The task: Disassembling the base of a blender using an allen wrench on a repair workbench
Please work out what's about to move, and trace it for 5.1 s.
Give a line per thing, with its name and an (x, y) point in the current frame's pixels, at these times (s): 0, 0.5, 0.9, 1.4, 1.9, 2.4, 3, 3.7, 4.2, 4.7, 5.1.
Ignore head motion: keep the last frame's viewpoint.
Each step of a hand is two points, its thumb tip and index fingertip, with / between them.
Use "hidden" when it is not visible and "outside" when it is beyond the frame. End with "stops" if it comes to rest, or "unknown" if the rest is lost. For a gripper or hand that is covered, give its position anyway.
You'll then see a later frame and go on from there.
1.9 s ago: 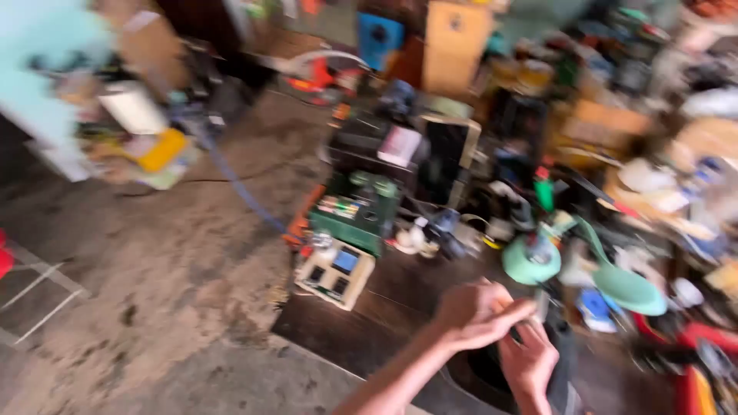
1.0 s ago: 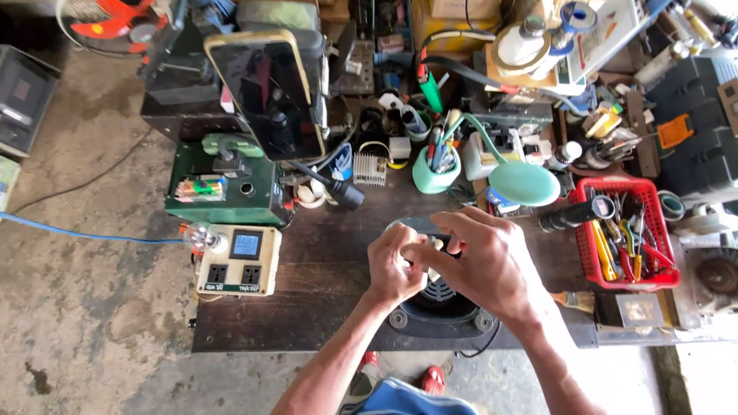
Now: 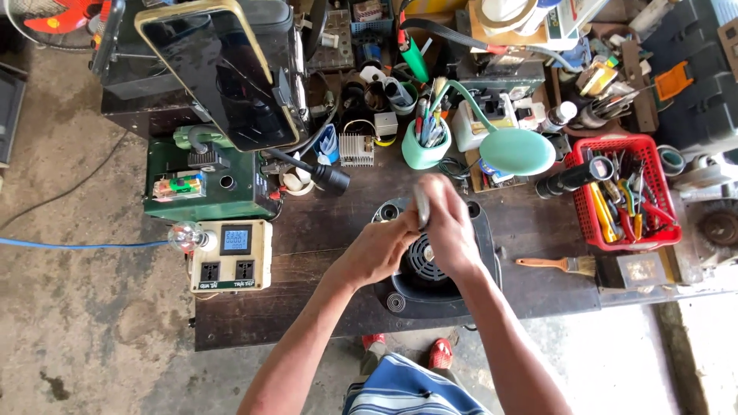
silver L-shaped allen wrench: (421, 210) (418, 217) (416, 223) (428, 219) (413, 230) (416, 229) (420, 227) hidden hidden (403, 255) (435, 235)
left hand: (411, 237)/(418, 233) (409, 233)/(413, 232) (423, 233)/(424, 231) (414, 235)/(415, 239) (411, 244)/(413, 242) (408, 239)/(418, 241) (410, 239)/(409, 241) (414, 248)/(409, 251) (410, 246)/(406, 246) (417, 245)/(416, 246) (416, 244)/(425, 224)
right hand: (432, 183)/(412, 193) (390, 236)/(392, 223) (426, 205)/(428, 219) (495, 152)/(431, 178) (410, 232)/(402, 201) (393, 266)/(386, 225) (428, 234)/(429, 207) (389, 205)/(386, 193) (371, 234)/(384, 227) (379, 268)/(412, 228) (448, 250)/(454, 214)

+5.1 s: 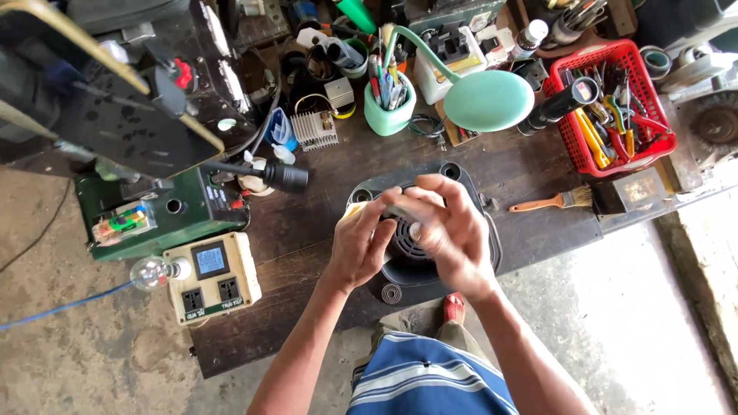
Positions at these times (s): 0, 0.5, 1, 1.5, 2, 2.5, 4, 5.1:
black blender base: (420, 231) (420, 231) (420, 231) (420, 231) (407, 233) (408, 253) (414, 249) (422, 261)
silver L-shaped allen wrench: (409, 207) (382, 237) (357, 194) (365, 218) (372, 241) (372, 257) (521, 290) (492, 266)
left hand: (391, 220)/(397, 195) (378, 224)/(379, 234) (408, 205)/(403, 208) (385, 231)/(391, 218) (378, 241)/(368, 210) (381, 249)/(374, 228) (531, 303)/(538, 257) (489, 282)/(504, 244)
right hand: (424, 225)/(424, 181) (360, 176)/(375, 208) (359, 186)/(368, 180) (361, 251)/(386, 245) (369, 221)/(376, 212) (363, 243)/(356, 243) (471, 243)/(479, 260) (480, 268)/(454, 254)

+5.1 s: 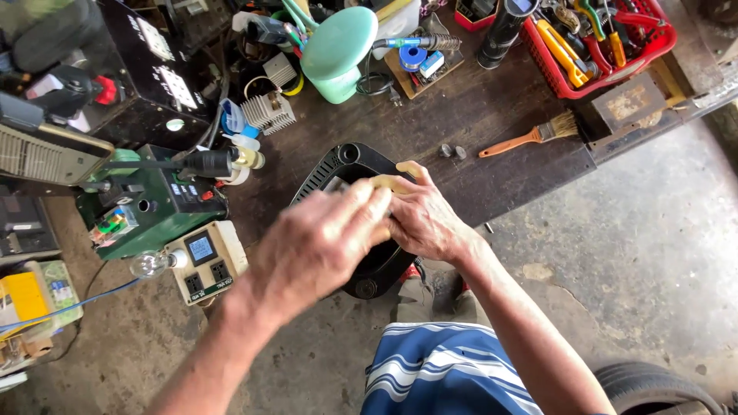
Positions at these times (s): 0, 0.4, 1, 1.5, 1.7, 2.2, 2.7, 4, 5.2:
black blender base: (355, 221) (363, 221) (383, 217) (392, 221) (395, 221) (397, 217) (397, 220) (376, 225) (366, 232)
silver L-shaped allen wrench: (384, 216) (371, 209) (369, 209) (384, 223) (381, 234) (391, 228) (359, 221) (373, 220) (377, 223)
left hand: (386, 232)/(387, 191) (404, 230)/(350, 191) (387, 215)/(344, 226) (381, 274)/(420, 208) (381, 253)/(436, 189) (423, 264)/(386, 233) (397, 233)/(378, 179) (359, 192)/(380, 232) (346, 192)/(367, 248)
right hand: (382, 219)/(374, 210) (382, 227)/(375, 212) (371, 212)/(373, 202) (381, 214)/(382, 203) (393, 216)/(397, 218) (386, 219)/(384, 210) (390, 222)/(386, 210) (379, 224)/(388, 216) (372, 231)/(382, 219)

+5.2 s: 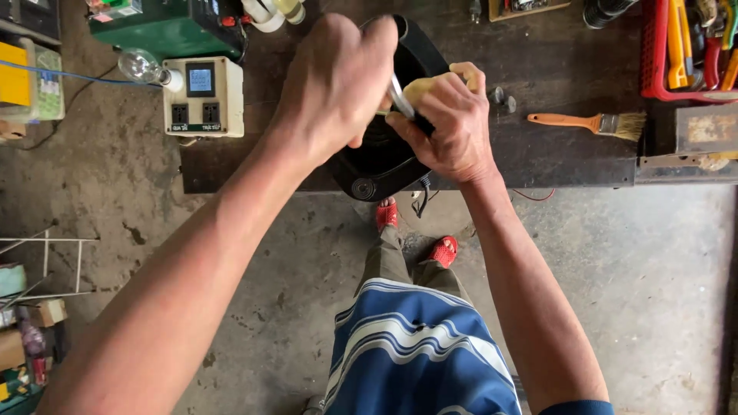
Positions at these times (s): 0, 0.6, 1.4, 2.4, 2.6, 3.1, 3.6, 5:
silver L-shaped allen wrench: (400, 98) (399, 88) (397, 77) (408, 96) (395, 111) (416, 94) (422, 88) (434, 142)
left hand: (386, 32)/(381, 106) (417, 75)/(400, 147) (431, 89)/(404, 97) (421, 115)/(404, 121) (423, 117)/(447, 104) (430, 119)/(415, 112) (440, 108)/(407, 116) (424, 123)/(453, 76)
right hand: (389, 111)/(405, 106) (410, 111)/(420, 100) (408, 118)/(419, 127) (413, 126)/(416, 124) (410, 129)/(414, 131) (407, 129)/(417, 123) (413, 117)/(419, 122) (422, 125)/(418, 112)

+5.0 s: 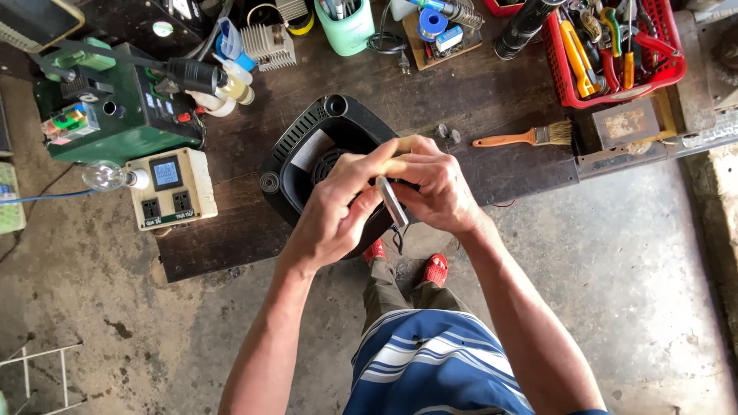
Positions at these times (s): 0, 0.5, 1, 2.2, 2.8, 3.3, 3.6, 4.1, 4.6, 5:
silver L-shaped allen wrench: (391, 201) (362, 194) (360, 168) (384, 189) (379, 199) (382, 164) (383, 182) (547, 107) (491, 128) (494, 118)
left hand: (378, 188)/(392, 147) (400, 174)/(379, 175) (403, 177)/(384, 173) (398, 171)/(407, 165) (387, 174)/(404, 166) (393, 182)/(408, 158) (396, 168)/(393, 171) (425, 110)/(422, 98) (438, 131)/(438, 125) (466, 90)/(470, 89)
right hand: (378, 185)/(372, 175) (373, 179)/(373, 174) (370, 190)/(373, 172) (389, 180)/(376, 168) (381, 179)/(372, 175) (387, 176)/(390, 180) (367, 188)/(372, 163) (512, 142)/(509, 119) (489, 149)/(497, 135) (457, 139)/(466, 122)

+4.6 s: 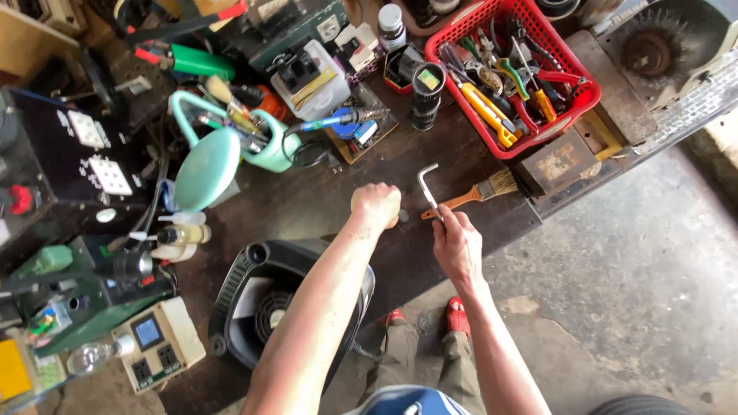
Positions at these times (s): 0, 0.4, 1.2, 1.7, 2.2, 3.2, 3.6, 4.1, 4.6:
black blender base: (288, 314) (288, 314) (288, 314) (290, 320) (290, 319) (298, 309) (302, 312) (295, 319) (309, 322)
small round rubber foot: hidden hidden (258, 257) (258, 255) (256, 257) (248, 253) (248, 253) (258, 256) (274, 253)
small round rubber foot: (402, 216) (394, 237) (368, 300) (351, 298) (349, 300) (361, 291) (368, 295) (357, 300) (340, 298)
left hand: (388, 213)/(387, 205) (378, 196)/(384, 192) (254, 257)/(257, 240) (256, 260)/(265, 251) (266, 264)/(264, 251) (255, 248)/(273, 231) (259, 245)/(275, 234) (321, 310)/(356, 277) (323, 289)/(352, 272)
right hand: (436, 223)/(439, 208) (401, 223)/(404, 205) (370, 305)/(365, 294) (354, 297)/(354, 289) (350, 303)/(355, 285) (351, 298)/(362, 278) (358, 301)/(369, 279) (387, 287)/(370, 274) (375, 277)/(358, 265)

